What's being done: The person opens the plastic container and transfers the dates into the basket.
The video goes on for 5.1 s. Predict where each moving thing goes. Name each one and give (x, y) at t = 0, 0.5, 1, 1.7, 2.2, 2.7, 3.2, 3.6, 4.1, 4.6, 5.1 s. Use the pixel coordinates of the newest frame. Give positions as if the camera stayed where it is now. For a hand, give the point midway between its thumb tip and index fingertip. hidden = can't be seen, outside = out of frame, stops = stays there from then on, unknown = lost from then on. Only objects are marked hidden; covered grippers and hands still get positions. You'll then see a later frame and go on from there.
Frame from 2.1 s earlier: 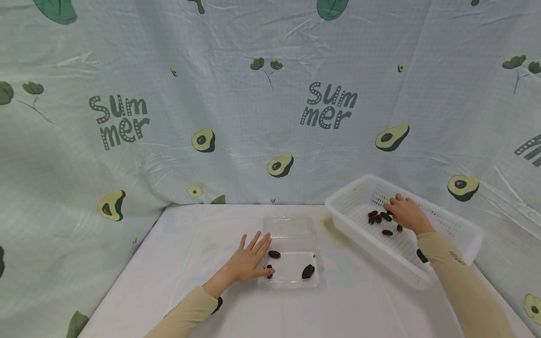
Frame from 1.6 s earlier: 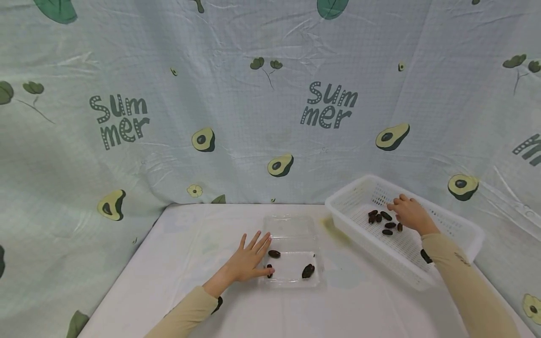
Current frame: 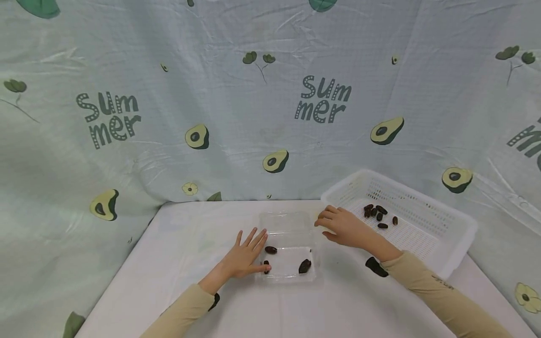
large dark date: (304, 267) (304, 267) (304, 267) (302, 269) (300, 266) (313, 254) (349, 231) (372, 211) (388, 196) (394, 194) (396, 203)
right hand: (316, 230) (297, 249) (297, 267) (298, 268) (297, 265) (310, 251) (345, 231) (367, 212) (383, 198) (391, 195) (393, 204)

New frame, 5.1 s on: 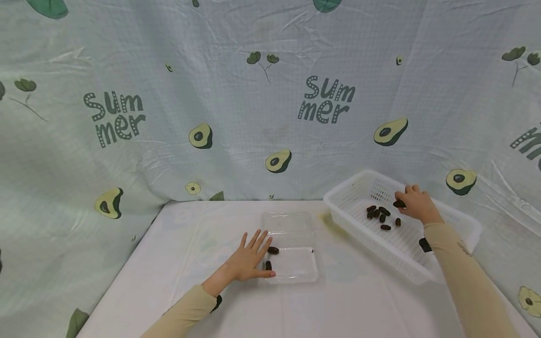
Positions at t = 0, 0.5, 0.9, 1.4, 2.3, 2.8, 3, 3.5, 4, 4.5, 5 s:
large dark date: (399, 204) (393, 218) stops
dark brown date: (273, 250) (273, 250) (273, 250) (273, 250) (273, 250) (273, 250) (272, 250) (274, 252) (281, 255) (295, 251) (320, 238)
right hand: (396, 205) (396, 208) (394, 205) (370, 205) (291, 250) (276, 256) (272, 256) (271, 255) (278, 258) (293, 252) (318, 238)

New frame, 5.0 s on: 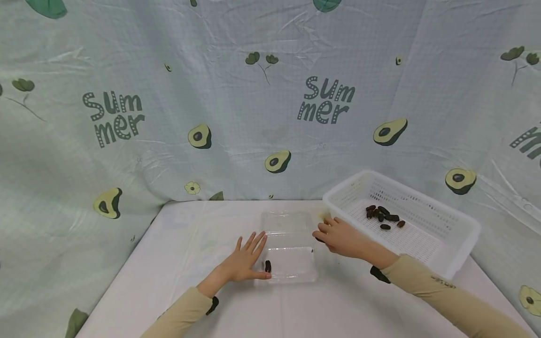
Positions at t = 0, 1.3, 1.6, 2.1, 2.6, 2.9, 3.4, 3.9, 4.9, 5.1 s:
dark brown date: (320, 238) (391, 193) (395, 198) (395, 226) stops
right hand: (318, 238) (387, 196) (392, 200) (396, 205) (389, 207) (377, 205) (341, 217) (299, 252) (268, 270) (267, 271)

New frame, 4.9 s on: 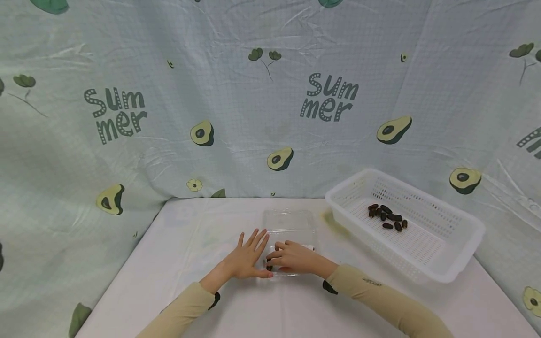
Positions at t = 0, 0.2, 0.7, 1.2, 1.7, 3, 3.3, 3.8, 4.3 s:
dark brown date: (270, 265) (270, 265) (278, 267) (286, 262) (330, 232) (402, 184) (404, 192) (407, 221) (407, 221)
right hand: (269, 268) (269, 269) (274, 270) (283, 263) (325, 235) (399, 186) (400, 192) (401, 197) (395, 199)

